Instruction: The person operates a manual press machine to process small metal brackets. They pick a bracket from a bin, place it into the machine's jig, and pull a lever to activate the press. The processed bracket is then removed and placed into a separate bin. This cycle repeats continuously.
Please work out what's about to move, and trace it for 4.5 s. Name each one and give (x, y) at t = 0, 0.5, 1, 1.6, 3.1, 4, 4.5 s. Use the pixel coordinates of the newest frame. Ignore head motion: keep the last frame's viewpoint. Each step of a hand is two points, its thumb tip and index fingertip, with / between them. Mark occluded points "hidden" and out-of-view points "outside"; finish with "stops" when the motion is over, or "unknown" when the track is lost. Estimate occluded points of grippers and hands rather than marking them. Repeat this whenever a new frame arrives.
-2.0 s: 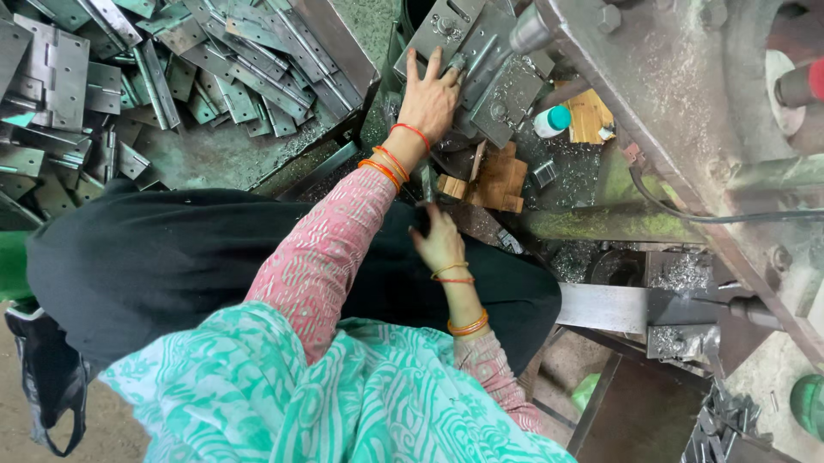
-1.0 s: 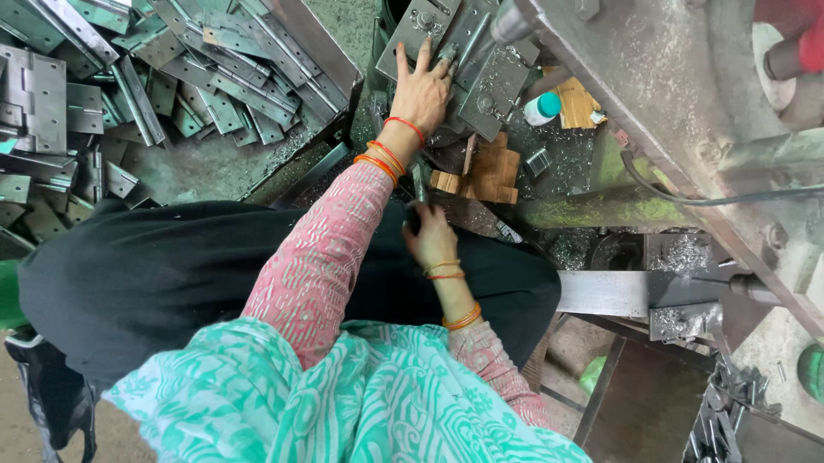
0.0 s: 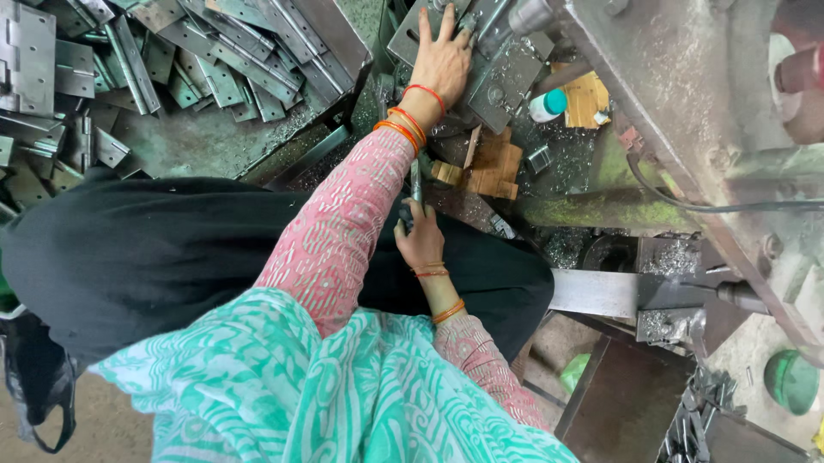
bent metal lever with black grip: (416, 180) (403, 176) (422, 144) (428, 153) (508, 145) (474, 178) (466, 181)
steel hinge with holes: hidden hidden (217, 78) (214, 80) (461, 74) (472, 77) (473, 64)
left hand: (459, 56)/(465, 29) (322, 80)/(300, 43) (236, 92)/(196, 63) (233, 121)/(197, 92) (422, 114)/(436, 68) (426, 112)/(442, 93) (447, 90)/(458, 67)
right hand: (397, 223)/(403, 202) (411, 209)/(423, 184) (412, 196)/(426, 166) (402, 195)/(419, 167) (421, 195)/(440, 166) (400, 231)/(412, 202) (397, 231)/(408, 208)

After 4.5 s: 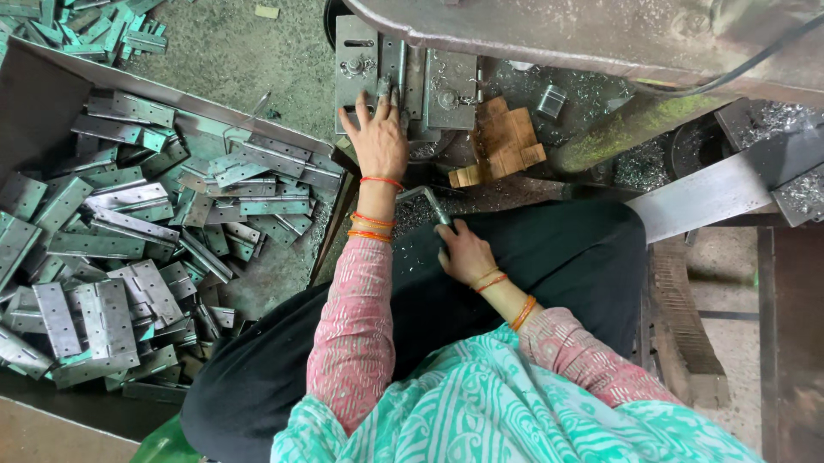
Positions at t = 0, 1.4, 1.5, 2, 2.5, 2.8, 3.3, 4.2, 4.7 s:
bent metal lever with black grip: (435, 206) (429, 206) (431, 204) (426, 187) (436, 187) (434, 194) (434, 194) (402, 204) (394, 200)
steel hinge with holes: (402, 77) (402, 55) (405, 56) (398, 68) (392, 107) (418, 145) (414, 121) (390, 79) (382, 74)
left hand: (396, 116)/(393, 90) (392, 91)/(391, 62) (390, 92)/(391, 68) (400, 118)/(390, 86) (385, 153)/(385, 128) (387, 160)/(385, 134) (360, 133)/(354, 110) (378, 130)/(381, 106) (378, 127)/(374, 106)
right hand: (440, 252)/(438, 227) (437, 251)/(433, 228) (437, 251)/(435, 231) (426, 219)/(432, 197) (424, 216)/(428, 193) (437, 164)/(444, 144) (448, 126)/(462, 111) (429, 240)/(422, 209) (427, 225)/(421, 205)

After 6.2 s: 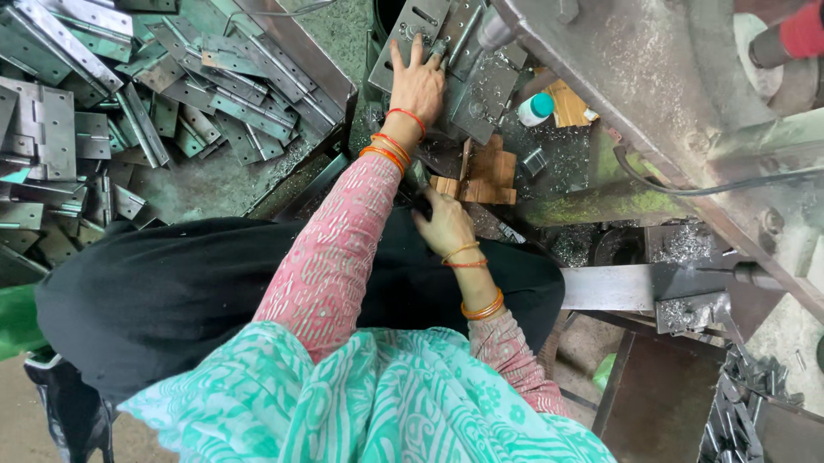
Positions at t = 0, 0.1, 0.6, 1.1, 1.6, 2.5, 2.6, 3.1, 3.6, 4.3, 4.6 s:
bent metal lever with black grip: (420, 177) (419, 181) (395, 204) (362, 212) (368, 212) (378, 199) (378, 199) (377, 199) (384, 196) (448, 192) (469, 187)
steel hinge with holes: hidden hidden hidden hidden hidden (211, 178) (213, 181) (218, 174) (212, 157) (436, 91) (452, 96)
left hand: (435, 81)/(440, 63) (437, 78)/(439, 64) (380, 106)/(373, 75) (229, 158)/(183, 156) (232, 163)/(189, 165) (218, 191)/(176, 172) (226, 187)/(194, 168) (223, 184)/(201, 165) (226, 176)/(192, 163) (447, 150)/(445, 98) (429, 160)/(446, 113)
right hand: (416, 214)/(423, 196) (409, 224)/(420, 204) (402, 233)/(410, 210) (397, 227)/(402, 208) (396, 228)/(401, 209) (397, 224)/(403, 203) (396, 222)/(402, 203) (396, 223)/(402, 204) (395, 222)/(401, 204) (412, 227)/(422, 203) (418, 226)/(430, 203)

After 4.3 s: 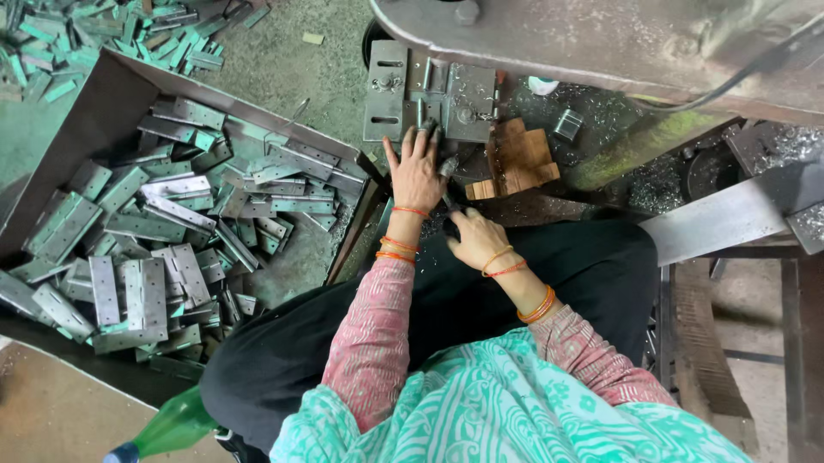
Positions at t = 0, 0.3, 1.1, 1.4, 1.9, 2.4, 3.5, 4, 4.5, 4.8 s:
bent metal lever with black grip: (448, 201) (455, 193) (453, 228) (453, 229) (455, 228) (451, 213) (456, 228) (449, 208) stops
steel hinge with holes: (421, 121) (437, 118) (442, 119) (442, 125) (444, 105) (447, 110) (450, 88) (438, 128) (444, 143) (456, 161)
left hand: (452, 164)/(431, 123) (441, 178)/(437, 134) (435, 170)/(446, 136) (429, 165)/(428, 142) (436, 142)/(431, 124) (438, 136)/(436, 118) (442, 112)/(439, 95) (429, 179)/(426, 155) (423, 174)/(430, 152) (416, 164)/(415, 145)
right hand: (449, 240)/(453, 216) (454, 238)/(460, 214) (454, 271)/(456, 247) (453, 275)/(453, 249) (455, 272)/(455, 245) (451, 250)/(457, 231) (455, 270)/(454, 249) (449, 246)/(455, 229) (447, 234)/(455, 209) (479, 176)/(492, 156)

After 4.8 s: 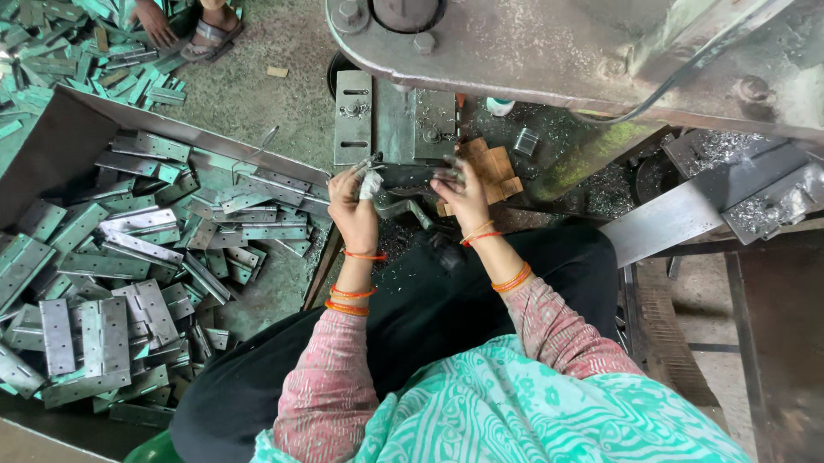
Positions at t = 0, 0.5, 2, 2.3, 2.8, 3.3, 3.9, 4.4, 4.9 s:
bent metal lever with black grip: (420, 215) (420, 215) (413, 219) (419, 233) (423, 230) (414, 216) (419, 218) (421, 223) (422, 230)
steel hinge with holes: (409, 175) (386, 153) (389, 128) (387, 126) (389, 123) (390, 114) (389, 101) (388, 94) (385, 91)
left hand: (369, 185)/(366, 167) (367, 182)/(351, 158) (382, 166)/(377, 145) (381, 163)/(379, 141) (382, 161)/(378, 142) (383, 153)/(380, 129) (385, 151)/(382, 129) (384, 135)/(381, 115) (383, 129)/(378, 108)
right hand: (435, 185)/(444, 164) (409, 184)/(401, 160) (417, 261)/(418, 239) (422, 274)/(420, 252) (426, 273)/(423, 250) (419, 259)/(419, 235) (420, 261)/(420, 238) (426, 267)/(426, 246) (424, 271)/(419, 251)

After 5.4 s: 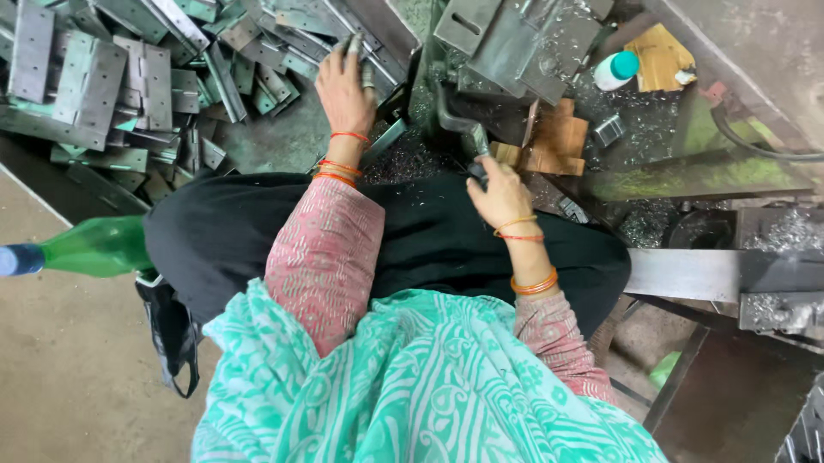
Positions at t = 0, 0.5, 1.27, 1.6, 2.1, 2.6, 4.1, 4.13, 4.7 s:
bent metal lever with black grip: (478, 139) (491, 135) (495, 136) (493, 138) (495, 138) (492, 141) (492, 144) (492, 144) (498, 147)
left hand: (366, 68)/(355, 38) (349, 98)/(306, 78) (333, 123)/(294, 95) (321, 133)/(293, 108) (301, 122)/(282, 96) (293, 126)/(276, 106) (493, 81)/(499, 38) (490, 81)/(500, 41) (510, 88)/(535, 59)

